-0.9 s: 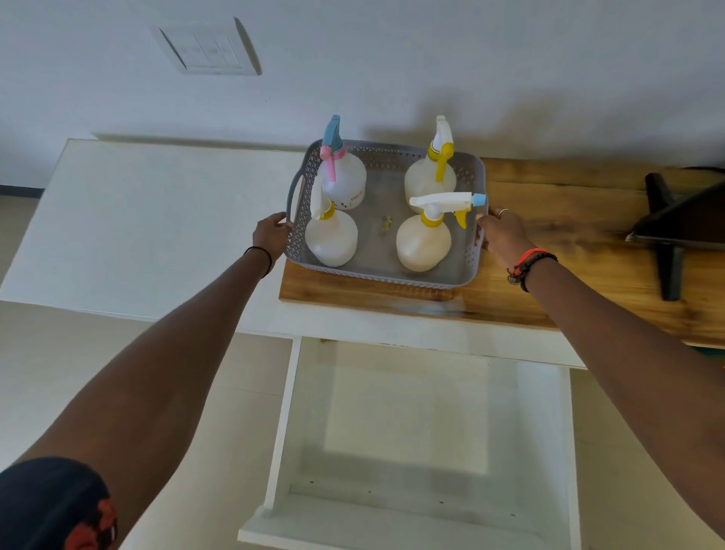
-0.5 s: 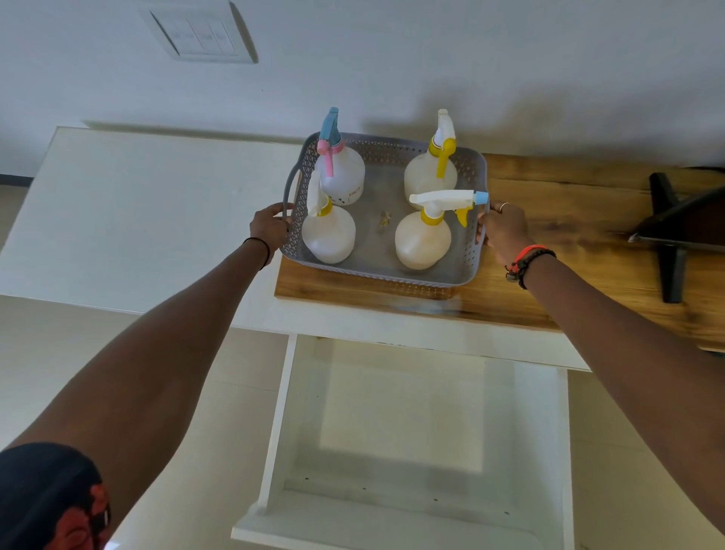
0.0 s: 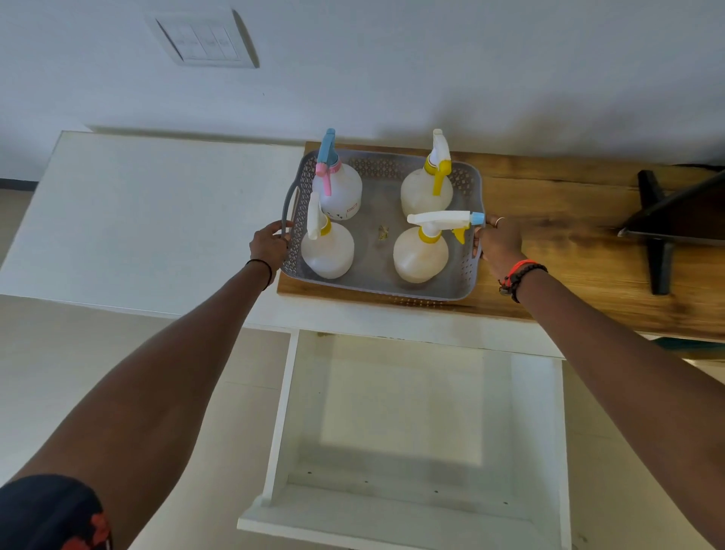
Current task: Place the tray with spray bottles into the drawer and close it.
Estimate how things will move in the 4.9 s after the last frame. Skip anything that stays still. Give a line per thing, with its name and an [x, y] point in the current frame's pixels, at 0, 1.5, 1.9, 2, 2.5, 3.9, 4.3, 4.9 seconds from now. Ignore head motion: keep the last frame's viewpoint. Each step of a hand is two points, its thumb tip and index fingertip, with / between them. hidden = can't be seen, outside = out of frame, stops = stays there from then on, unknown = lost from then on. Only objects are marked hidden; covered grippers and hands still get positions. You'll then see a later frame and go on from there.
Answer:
grey tray with spray bottles: [383, 229] [401, 506] outside outside [429, 510] [410, 415] [410, 411] [417, 430]
left hand: [284, 238]/[291, 226] [279, 419]/[287, 400] [297, 453]/[301, 439] [301, 455]/[304, 442] [317, 449]/[321, 436] [336, 417]/[336, 410] [336, 418]/[335, 408] [331, 431]/[322, 417]
right hand: [482, 233]/[476, 221] [518, 410]/[515, 383] [528, 457]/[521, 427] [526, 459]/[521, 433] [512, 452]/[508, 433] [482, 403]/[479, 401] [482, 407]/[480, 402] [499, 434]/[503, 424]

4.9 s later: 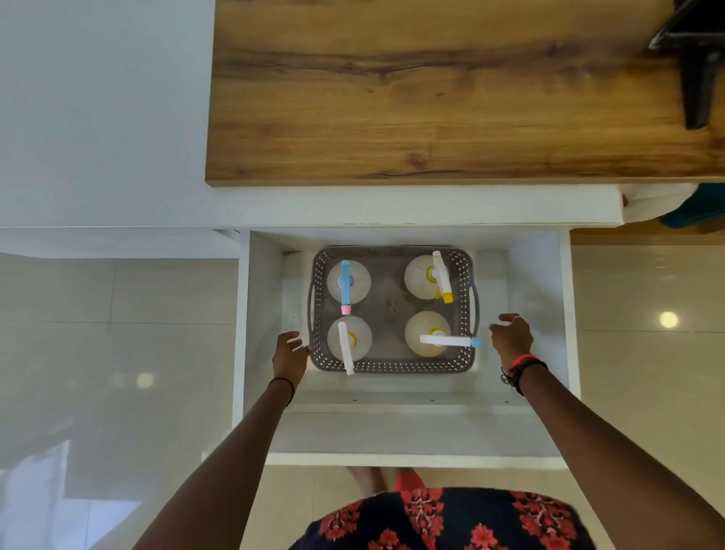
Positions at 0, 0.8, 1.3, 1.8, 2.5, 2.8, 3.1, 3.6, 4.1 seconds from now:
white drawer: [406, 357] [406, 358] [407, 348] [407, 314] [412, 277] [412, 268] [412, 252] [417, 237] [418, 238]
left hand: [307, 351]/[296, 339] [358, 461]/[366, 432] [353, 502]/[359, 462] [358, 392]/[335, 372] [339, 340]/[342, 327] [346, 330]/[339, 311] [349, 308]/[338, 285] [353, 268]/[338, 245] [352, 263]/[353, 236]
right hand: [498, 330]/[500, 321] [430, 459]/[431, 428] [450, 439]/[437, 408] [445, 383]/[457, 386] [466, 337]/[473, 320] [471, 327]/[469, 303] [476, 299]/[476, 281] [491, 256]/[494, 239] [502, 252]/[501, 234]

